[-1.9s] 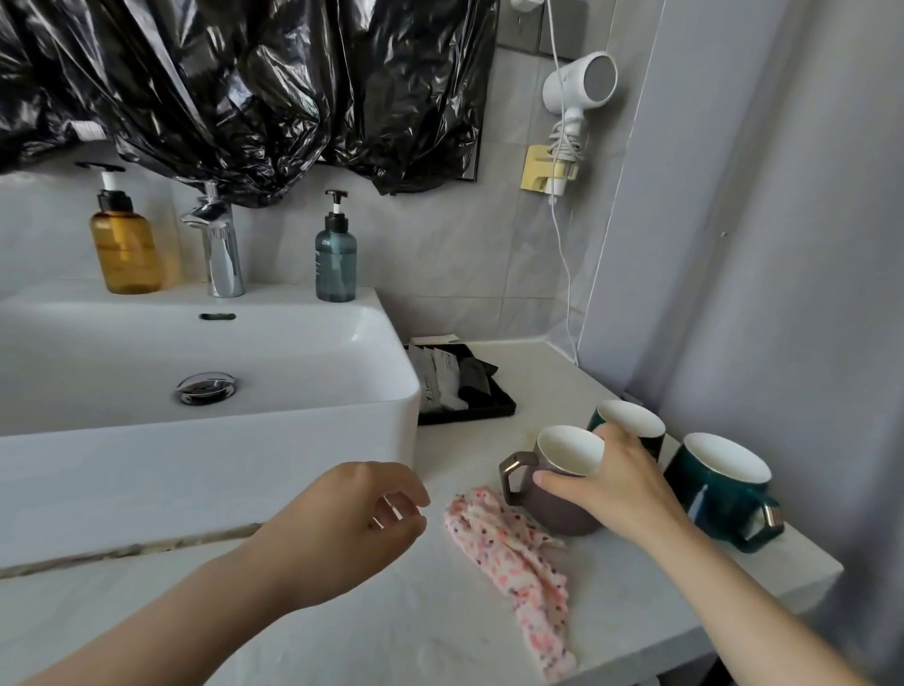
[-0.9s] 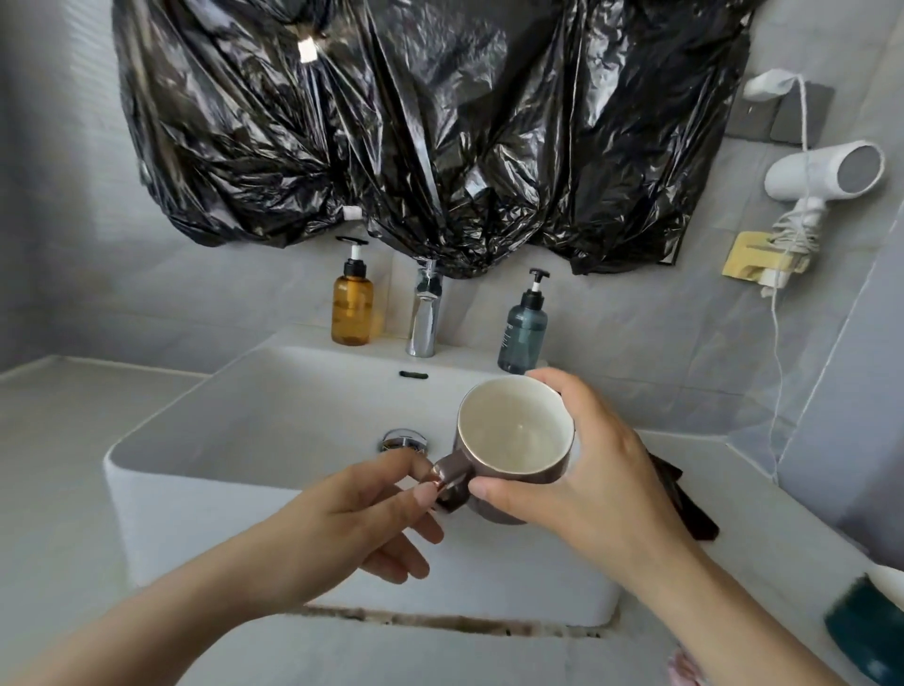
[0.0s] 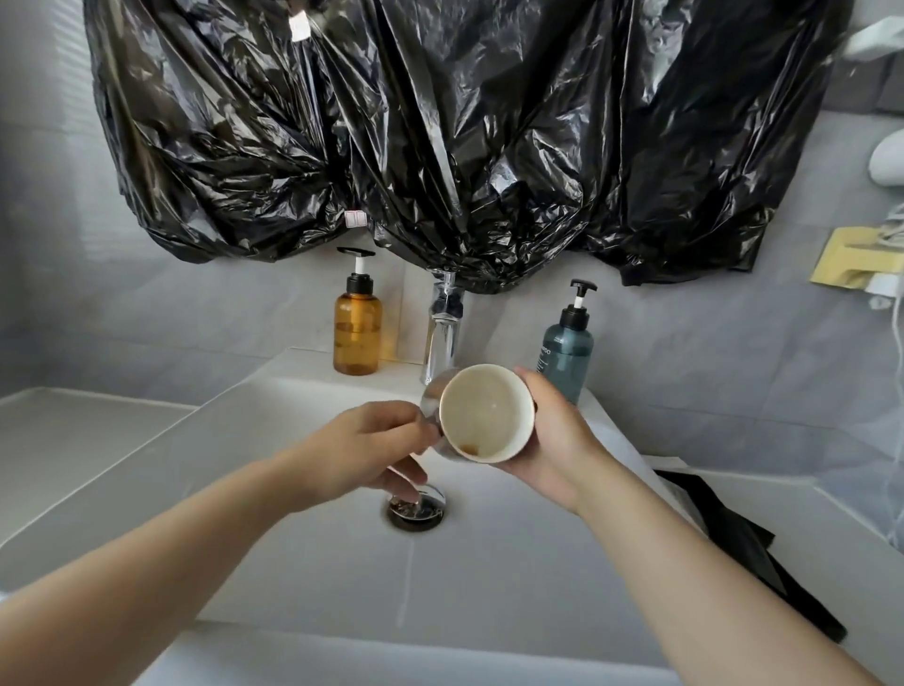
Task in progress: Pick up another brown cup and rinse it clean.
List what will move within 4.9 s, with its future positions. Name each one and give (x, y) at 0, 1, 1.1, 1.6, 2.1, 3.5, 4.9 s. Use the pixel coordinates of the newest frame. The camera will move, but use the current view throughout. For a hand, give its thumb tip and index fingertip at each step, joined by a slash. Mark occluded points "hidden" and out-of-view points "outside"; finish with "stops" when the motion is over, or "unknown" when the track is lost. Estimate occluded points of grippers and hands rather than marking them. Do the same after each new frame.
brown mug with white interior: (477, 413) (466, 400) (467, 401) (455, 419) (431, 422) (424, 387) (434, 382)
chrome faucet lever: (448, 284) (448, 284) (448, 284) (448, 284) (448, 284) (444, 258) (446, 259)
left hand: (443, 437)/(441, 456) (414, 441)/(411, 420) (417, 444)/(403, 401) (429, 476)/(431, 384) (406, 403)/(406, 424) (405, 350)/(403, 378) (420, 365)/(408, 367)
right hand: (504, 375)/(469, 387) (497, 384)/(493, 360) (493, 384)/(492, 360) (491, 393)/(478, 383) (486, 392)/(455, 403) (447, 257)/(445, 257) (460, 371)/(452, 381)

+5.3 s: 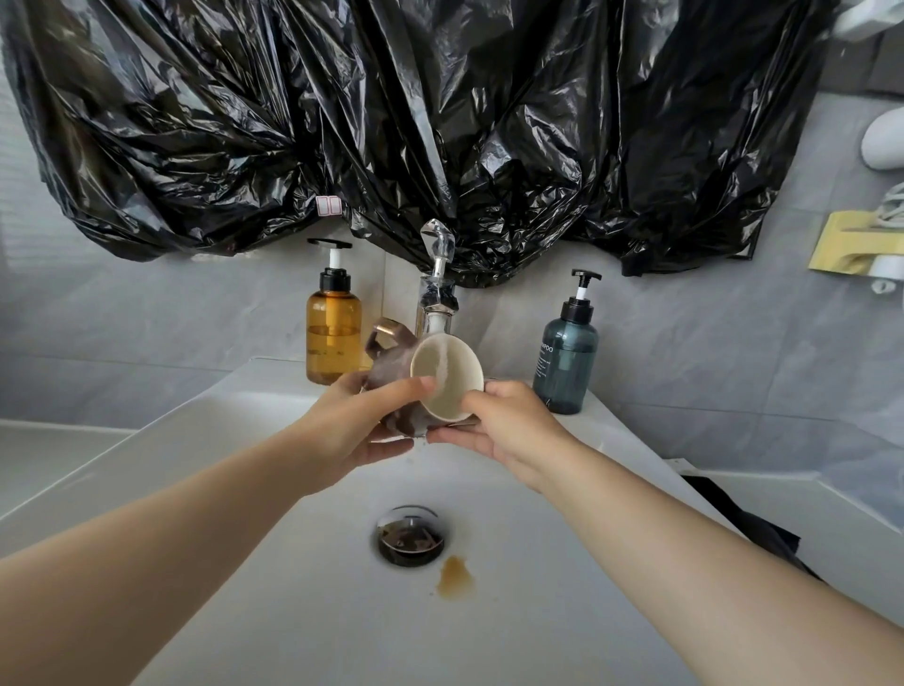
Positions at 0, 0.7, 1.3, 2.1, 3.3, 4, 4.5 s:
brown mug with white interior: (428, 382) (423, 400) (418, 400) (403, 398) (411, 373) (419, 385) (421, 382)
left hand: (444, 387)/(414, 379) (423, 378)/(397, 369) (412, 363)/(390, 376) (430, 399)/(384, 386) (420, 365)/(396, 366) (433, 358)/(404, 378) (416, 352)/(391, 353)
right hand: (463, 413)/(440, 407) (461, 407)/(449, 408) (451, 392)/(495, 354) (468, 383)/(462, 401) (439, 395)/(421, 407) (467, 395)/(451, 401) (461, 397)/(444, 402)

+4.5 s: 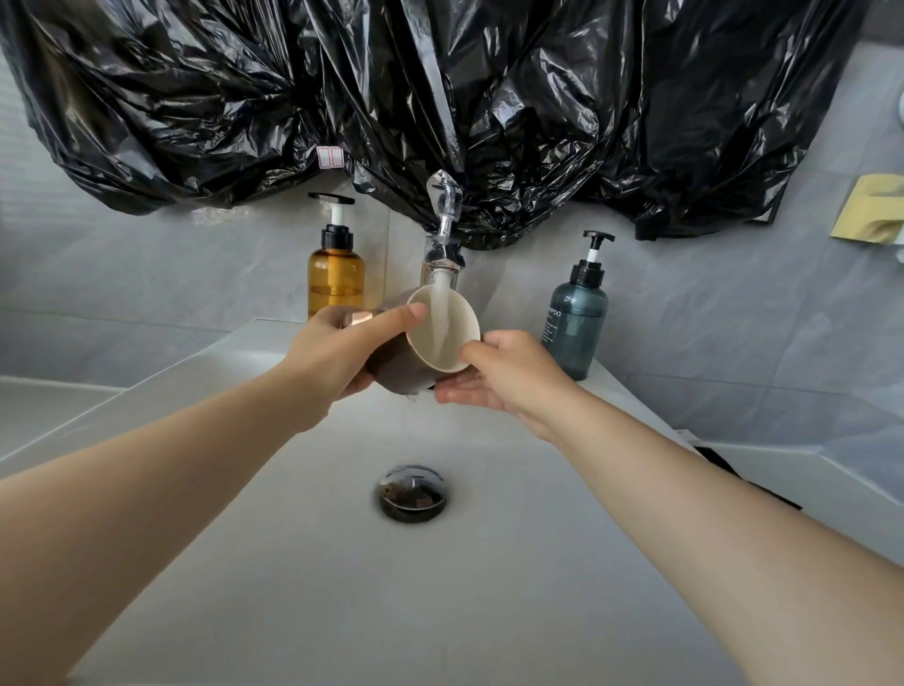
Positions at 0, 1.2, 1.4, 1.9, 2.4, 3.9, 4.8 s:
brown mug with white interior: (425, 341) (406, 353) (404, 357) (402, 339) (414, 340) (423, 340) (412, 354)
left hand: (420, 307)/(394, 312) (391, 303)/(399, 339) (371, 290)/(406, 352) (399, 289)/(402, 351) (390, 308)/(401, 349) (406, 289)/(404, 343) (421, 321)/(404, 352)
right hand: (465, 358)/(448, 363) (460, 319)/(447, 348) (451, 324)/(430, 339) (468, 331)/(466, 358) (474, 328)/(468, 336) (466, 324)/(464, 391) (463, 322)/(453, 359)

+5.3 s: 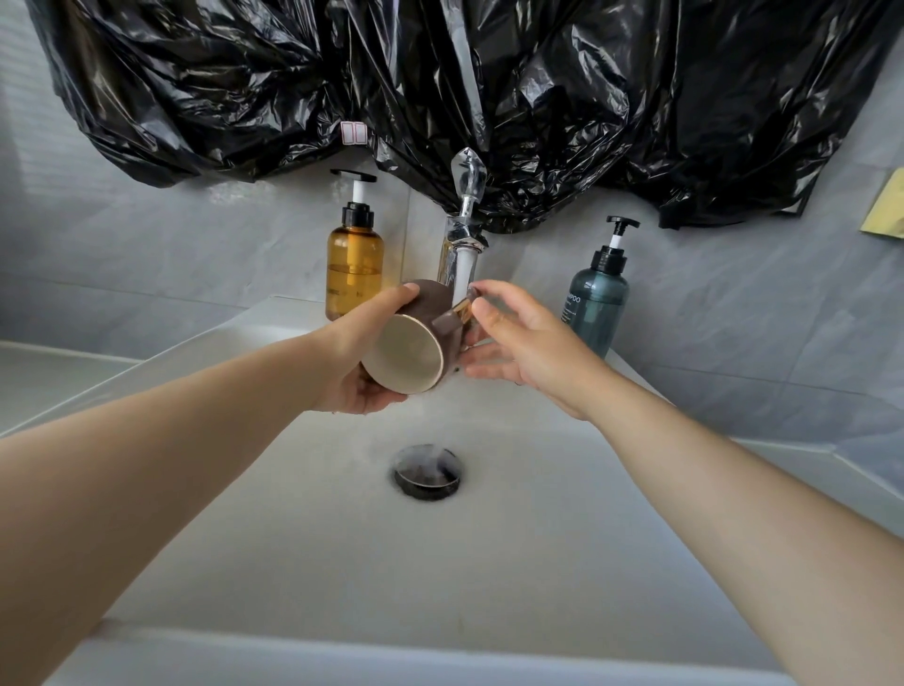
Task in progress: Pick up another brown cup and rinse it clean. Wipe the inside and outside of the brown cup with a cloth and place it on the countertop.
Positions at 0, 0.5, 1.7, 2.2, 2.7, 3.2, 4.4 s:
brown mug with white interior: (414, 338) (396, 320) (375, 303) (424, 335) (517, 374) (604, 328) (572, 399)
chrome faucet lever: (469, 174) (469, 174) (465, 208) stops
left hand: (418, 291)/(406, 344) (399, 282)/(393, 341) (379, 265)/(347, 298) (453, 319)/(395, 293) (531, 375)/(472, 327) (388, 394)/(372, 375) (636, 436)/(522, 405)
right hand: (470, 302)/(463, 288) (464, 311)/(460, 289) (467, 232)/(453, 188) (525, 308)/(520, 281) (581, 311)/(528, 350) (570, 300)/(584, 241) (763, 380)/(744, 357)

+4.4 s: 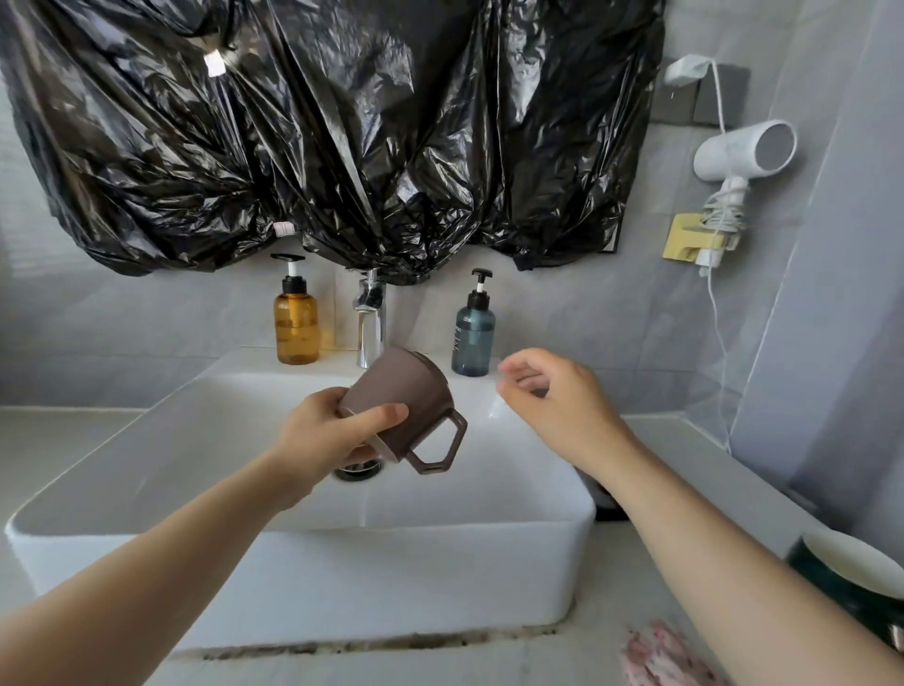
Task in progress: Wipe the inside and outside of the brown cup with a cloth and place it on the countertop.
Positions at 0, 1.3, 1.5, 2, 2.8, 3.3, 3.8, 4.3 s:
brown mug with white interior: (397, 405) (422, 444) (377, 359) (388, 361) (372, 355) stops
pink patterned cloth: (664, 659) (618, 535) (516, 444) (454, 389) (456, 359) (402, 411) (393, 418) (395, 410)
left hand: (405, 419)/(385, 410) (427, 468)/(409, 454) (384, 355)/(373, 377) (402, 362)/(398, 367) (366, 324)/(374, 330) (375, 322)/(385, 335) (370, 318)/(383, 334) (366, 317)/(381, 326)
right hand: (498, 383)/(495, 371) (607, 441)/(600, 464) (531, 349)/(545, 398) (444, 325)/(444, 340) (454, 332)/(449, 307) (409, 379)/(387, 353) (384, 402)/(373, 373) (394, 385)/(372, 369)

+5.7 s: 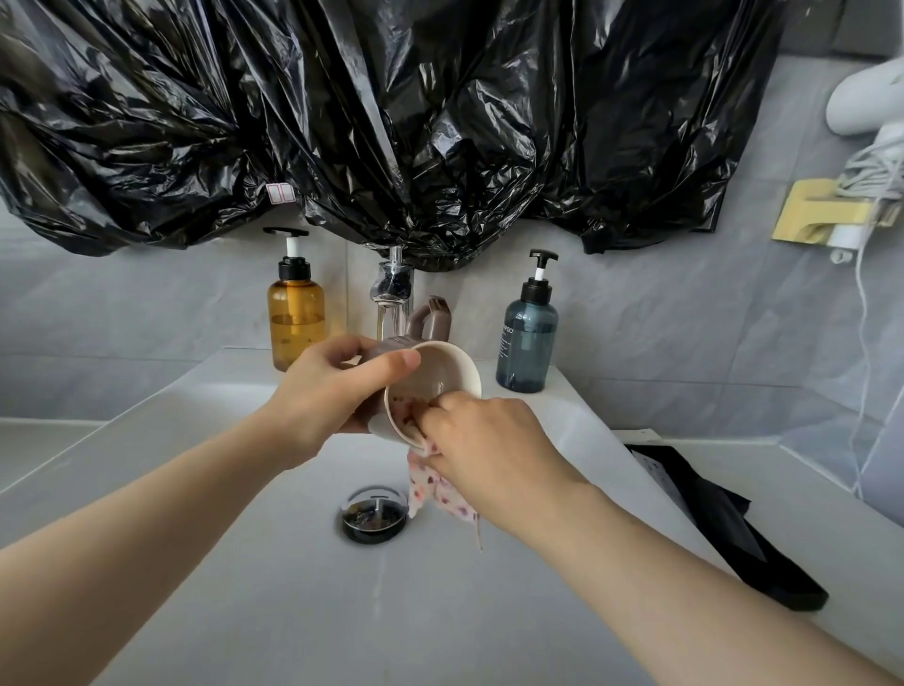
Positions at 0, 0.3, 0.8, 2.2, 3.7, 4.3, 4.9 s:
brown mug with white interior: (421, 390) (428, 391) (422, 404) (438, 402) (433, 405) (427, 396) (427, 407)
pink patterned cloth: (436, 485) (433, 491) (441, 501) (437, 500) (414, 513) (440, 519) (476, 533)
left hand: (418, 359)/(406, 359) (431, 362)/(419, 363) (437, 365)/(425, 383) (428, 367)/(422, 388) (441, 370)/(427, 387) (433, 350)/(419, 371) (437, 364)/(417, 383)
right hand: (422, 441)/(420, 428) (407, 443)/(421, 435) (404, 460)/(426, 453) (408, 463)/(441, 469) (381, 450)/(438, 477) (393, 443)/(406, 448) (396, 461)/(417, 444)

